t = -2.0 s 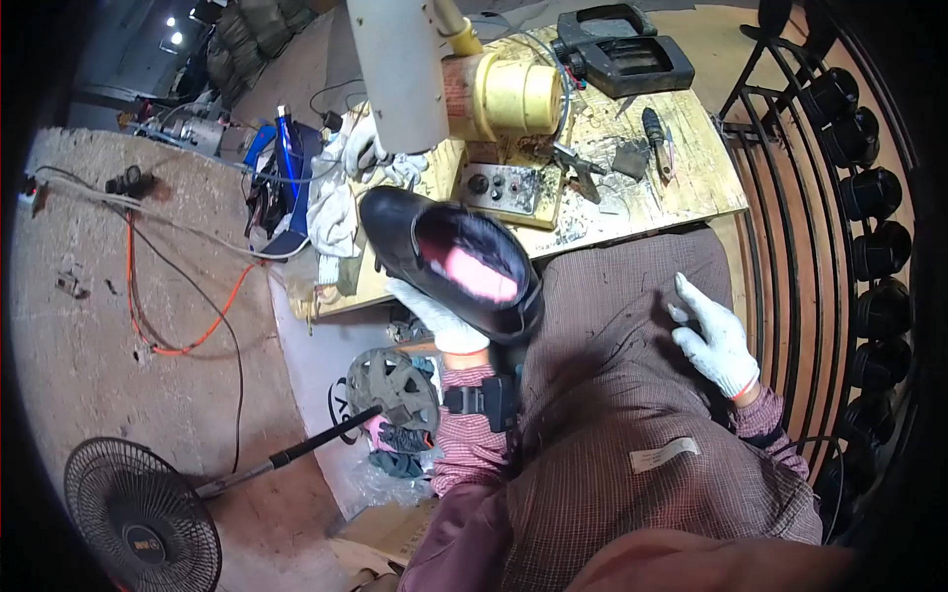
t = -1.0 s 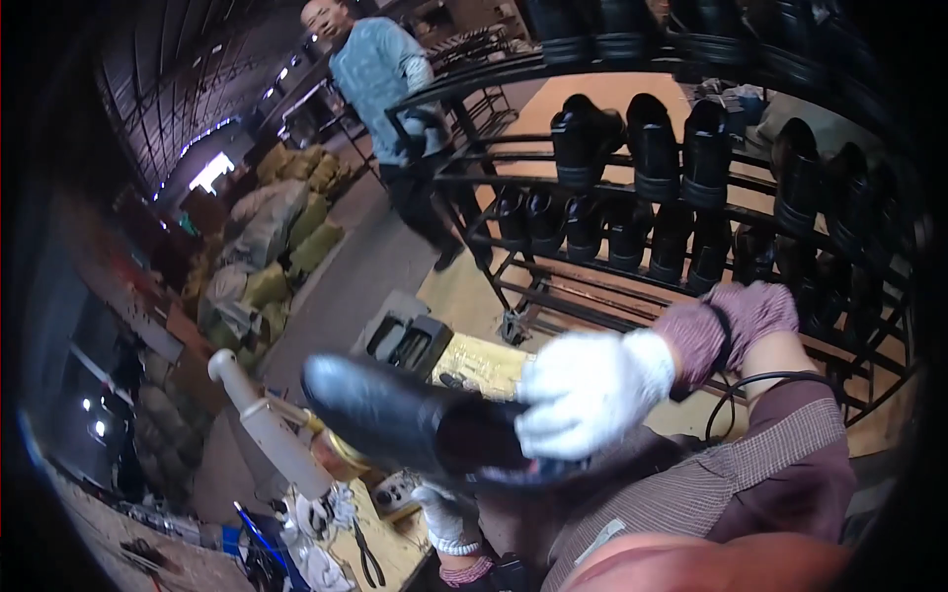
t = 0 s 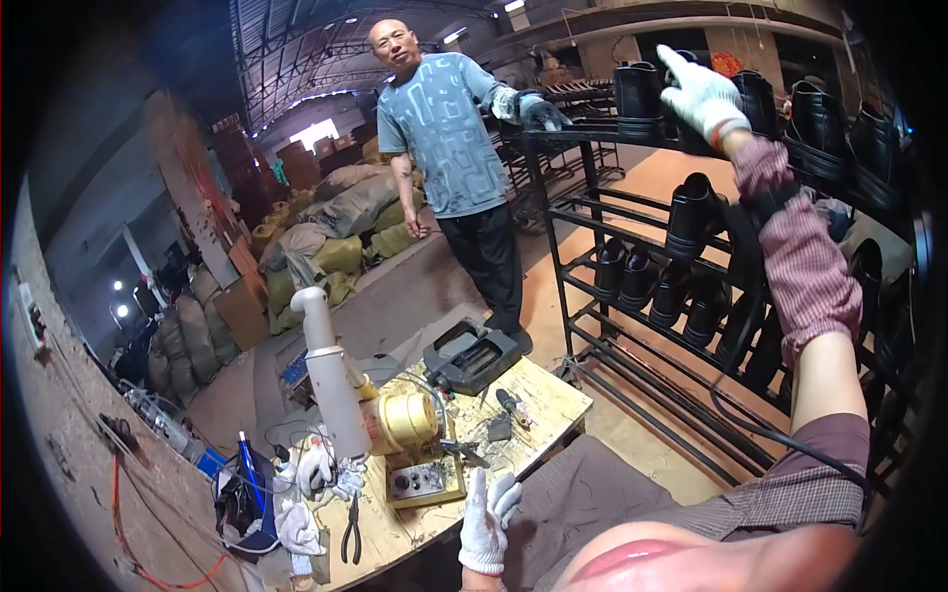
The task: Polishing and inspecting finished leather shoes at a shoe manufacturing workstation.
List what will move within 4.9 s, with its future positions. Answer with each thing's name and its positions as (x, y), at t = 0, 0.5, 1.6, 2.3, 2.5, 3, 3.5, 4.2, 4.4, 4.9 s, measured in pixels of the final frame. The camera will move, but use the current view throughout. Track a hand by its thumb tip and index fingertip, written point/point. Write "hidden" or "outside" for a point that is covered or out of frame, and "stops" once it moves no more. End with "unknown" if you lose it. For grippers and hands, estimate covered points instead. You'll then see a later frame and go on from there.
black leather ankle shoe: (687, 101) (501, 517) (395, 522) (396, 519) (354, 501) (349, 497) (506, 457) (713, 115) (713, 115) hidden
black leather ankle shoe: (754, 104) (754, 104) hidden hidden hidden hidden hidden hidden hidden (488, 506)
left hand: (470, 492)/(475, 471) (440, 537)/(487, 502) (360, 520)/(382, 500) (356, 531)/(375, 507) (338, 496)/(329, 521) (324, 493)/(320, 511) (451, 498)/(468, 464) (461, 492)/(457, 478) (453, 501)/(454, 482) (435, 520)/(480, 485)
right hand: (669, 91)/(663, 50) (551, 539)/(517, 511) (579, 489)/(554, 463) (580, 507)/(553, 484) (578, 505)/(552, 481) (560, 507)/(540, 476) (611, 520)/(589, 495) (717, 40)/(713, 10) (748, 85)/(760, 75) (573, 545)/(523, 511)

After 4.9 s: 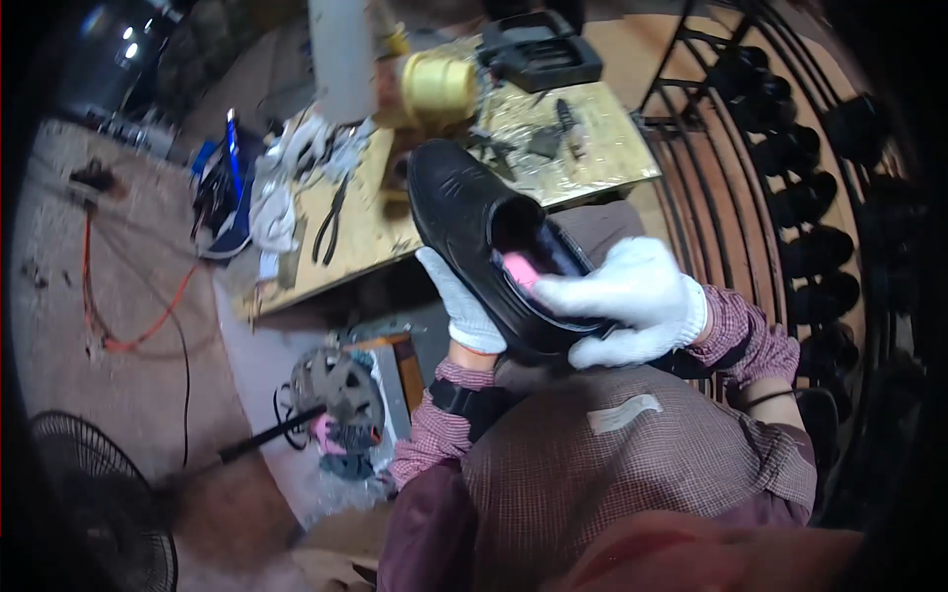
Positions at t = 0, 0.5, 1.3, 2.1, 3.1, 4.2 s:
black leather ankle shoe: (496, 252) (373, 207) (344, 211) (318, 178) (410, 262) hidden
left hand: (420, 245)/(488, 211) (309, 237)/(341, 203) (290, 238)/(314, 215) (277, 169)/(283, 173) (345, 289)/(386, 241) (228, 422)/(245, 187)
right hand: (583, 364)/(547, 287) (615, 268)/(622, 211) (597, 272)/(600, 224) (569, 273)/(559, 219) (574, 333)/(547, 271) unknown

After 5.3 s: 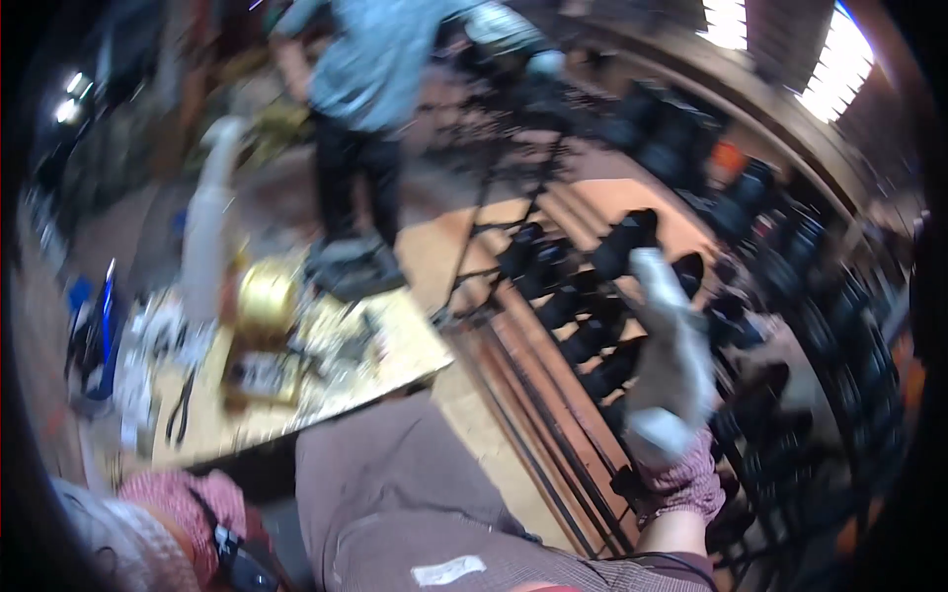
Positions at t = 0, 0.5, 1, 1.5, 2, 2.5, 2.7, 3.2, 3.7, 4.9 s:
black leather ankle shoe: hidden (804, 258) (315, 428) (247, 398) (238, 396) (235, 405) (246, 409) (202, 356) (229, 415) (187, 349)
left hand: (109, 544)/(71, 452) (246, 515)/(255, 371) (269, 437)/(332, 410) (206, 404)/(235, 383) (203, 389)/(235, 371) (217, 405)/(243, 384) (201, 415)/(227, 395) (183, 343)/(168, 366) (192, 404)/(207, 391) (178, 332)/(152, 373)
right hand: (521, 391)/(537, 282) (810, 201)/(821, 176) (373, 497)/(335, 464) (390, 451)/(382, 416) (390, 436)/(374, 400) (392, 446)/(377, 410) (397, 449)/(381, 414) (401, 451)/(383, 418) (366, 454)/(355, 407) (419, 456)/(404, 418)

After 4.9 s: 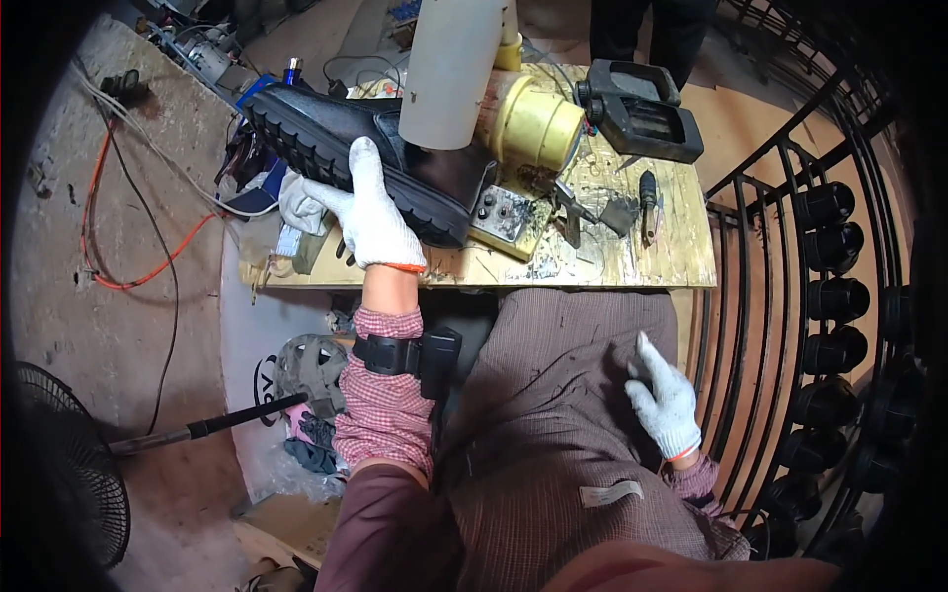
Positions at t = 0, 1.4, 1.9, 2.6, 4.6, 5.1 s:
black leather ankle shoe: hidden hidden hidden (532, 334) (507, 359) (409, 277)
left hand: (359, 141)/(304, 188) (632, 480)/(722, 335) (602, 352)/(654, 265) (441, 300)/(534, 260) (490, 340)/(536, 337) (401, 279)/(420, 255)

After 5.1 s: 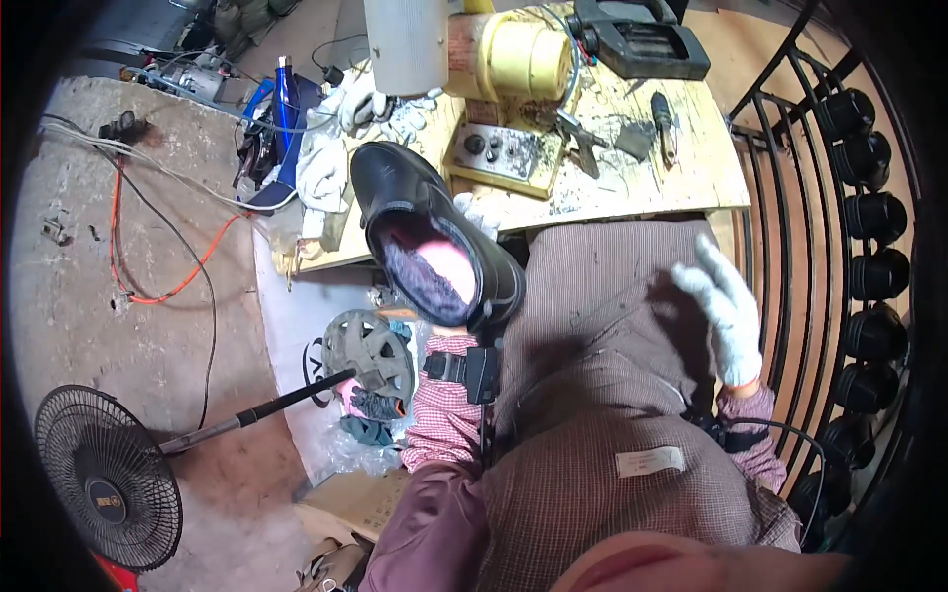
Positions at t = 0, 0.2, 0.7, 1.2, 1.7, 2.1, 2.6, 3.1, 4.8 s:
black leather ankle shoe: (434, 237) (432, 206) (407, 194) (386, 145) (416, 205) (392, 150) (419, 187) (392, 230) (478, 271)
left hand: (425, 240)/(442, 213) (397, 206)/(436, 173) (346, 207)/(373, 182) (350, 128)/(330, 165) (387, 204)/(352, 222) (356, 133)/(330, 169) (386, 179)/(360, 207) (324, 262)/(360, 221) (407, 281)/(445, 242)
right hand: (704, 289)/(700, 246) (697, 307)/(697, 266) (690, 290)/(687, 250) (656, 275)/(652, 215) (570, 345)/(511, 291) (689, 307)/(697, 255) (531, 226)/(471, 184) (663, 225)/(662, 171) (635, 150)/(625, 104)

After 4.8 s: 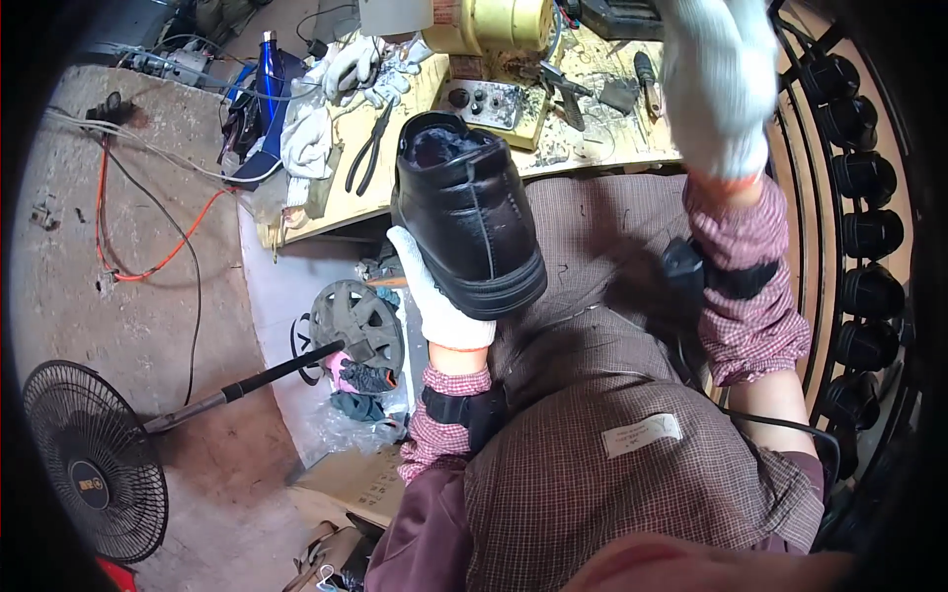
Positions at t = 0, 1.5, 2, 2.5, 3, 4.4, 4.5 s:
black leather ankle shoe: (467, 219) (611, 230) (645, 270) (607, 211) (594, 254) hidden hidden
left hand: (395, 231)/(433, 192) (569, 301)/(577, 226) (571, 349)/(574, 270) (562, 303)/(564, 243) (547, 323)/(547, 270) (713, 299)/(750, 215) (715, 300)/(750, 212)
right hand: (616, 87)/(603, 45) (736, 397)/(738, 329) (718, 167)/(662, 100) (589, 300)/(558, 255) (606, 212)/(582, 134) unknown

